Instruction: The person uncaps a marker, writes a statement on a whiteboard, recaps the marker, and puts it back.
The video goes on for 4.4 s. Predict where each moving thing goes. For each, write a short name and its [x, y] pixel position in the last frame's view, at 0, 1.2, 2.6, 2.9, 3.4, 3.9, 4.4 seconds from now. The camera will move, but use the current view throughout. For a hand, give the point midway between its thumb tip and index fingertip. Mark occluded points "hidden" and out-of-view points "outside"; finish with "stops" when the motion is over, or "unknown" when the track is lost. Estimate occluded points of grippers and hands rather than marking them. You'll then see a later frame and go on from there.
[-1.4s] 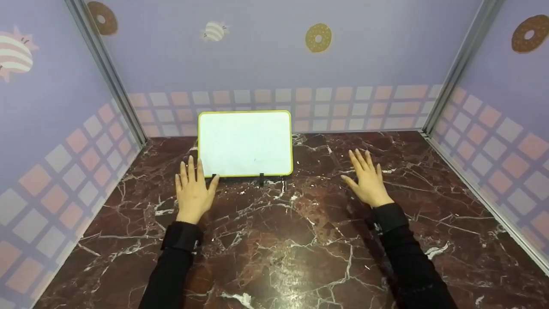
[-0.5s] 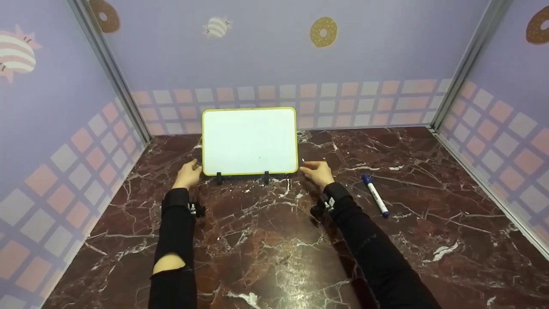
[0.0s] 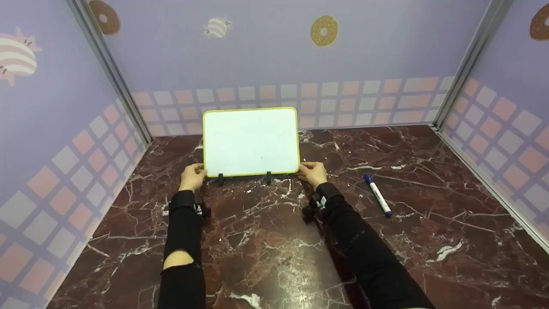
small yellow-framed whiteboard: [251, 142] [261, 153] [300, 165] [307, 165] stops
left hand: [203, 164] [219, 186] [253, 198] [260, 198] [258, 198] [234, 157] [229, 161]
right hand: [295, 161] [312, 167] [350, 191] [357, 193] [360, 187] [371, 172] [376, 179]

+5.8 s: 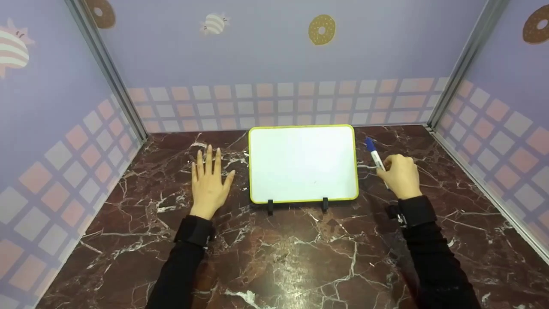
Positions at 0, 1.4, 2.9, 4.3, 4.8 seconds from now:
white marker with blue end: [378, 161] [314, 186] [320, 179] [316, 182] [311, 189]
blue marker cap: [370, 144] [296, 184] [230, 169] hidden [223, 197]
left hand: [224, 157] [295, 183] [230, 165] [251, 160] [303, 187]
right hand: [377, 164] [318, 185] [324, 177] [321, 180] [314, 187]

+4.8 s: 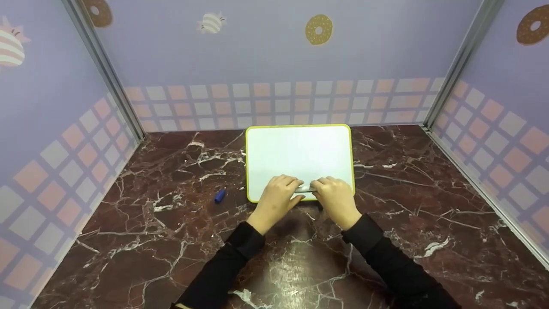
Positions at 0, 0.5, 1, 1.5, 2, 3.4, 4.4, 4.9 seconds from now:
white marker with blue end: [307, 188] [306, 190] [309, 180] [311, 179] [315, 177] [282, 164] [283, 171] [291, 166]
left hand: [300, 186] [299, 187] [294, 181] [296, 181] [289, 170] [245, 166] stops
right hand: [310, 186] [308, 185] [314, 167] [307, 174] [311, 172] [270, 158] [272, 165] [279, 160]

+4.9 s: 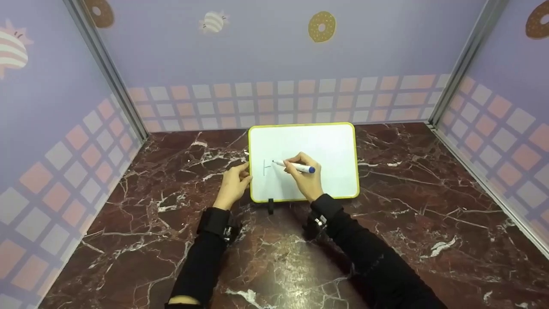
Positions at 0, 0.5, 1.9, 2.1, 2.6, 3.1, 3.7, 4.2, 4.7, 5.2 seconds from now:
white marker with blue end: [295, 166] [292, 164] [299, 170] [297, 168] [298, 174] [305, 164] [303, 167] [310, 168] [309, 161] [310, 169]
right hand: [283, 160] [280, 159] [288, 165] [285, 163] [288, 168] [294, 158] [293, 162] [300, 163] [298, 154] [300, 164]

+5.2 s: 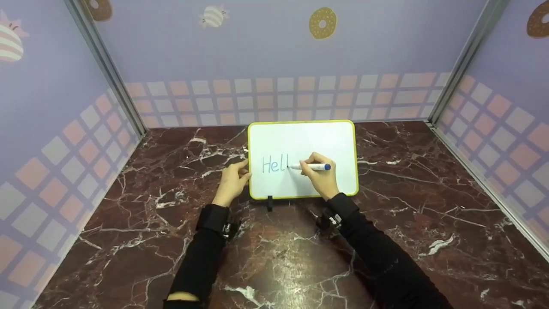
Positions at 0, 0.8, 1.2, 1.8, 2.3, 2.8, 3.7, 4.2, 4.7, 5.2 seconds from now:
white marker with blue end: [310, 167] [316, 164] [319, 168] [327, 163] [337, 165] [333, 165] [336, 166] [340, 167] [344, 163] [346, 164]
right hand: [299, 162] [306, 158] [309, 163] [319, 158] [328, 158] [323, 159] [328, 159] [331, 161] [335, 157] [337, 158]

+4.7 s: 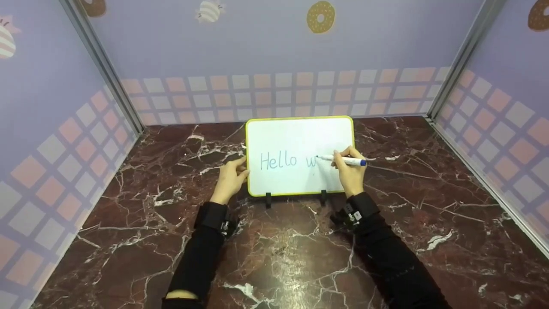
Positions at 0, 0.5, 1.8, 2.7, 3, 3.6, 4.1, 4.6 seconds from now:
white marker with blue end: [342, 160] [344, 161] [349, 159] [352, 160] [354, 158] [357, 156] [357, 158] [362, 158]
right hand: [333, 153] [336, 154] [342, 153] [345, 154] [348, 152] [349, 149] [351, 152] [357, 154]

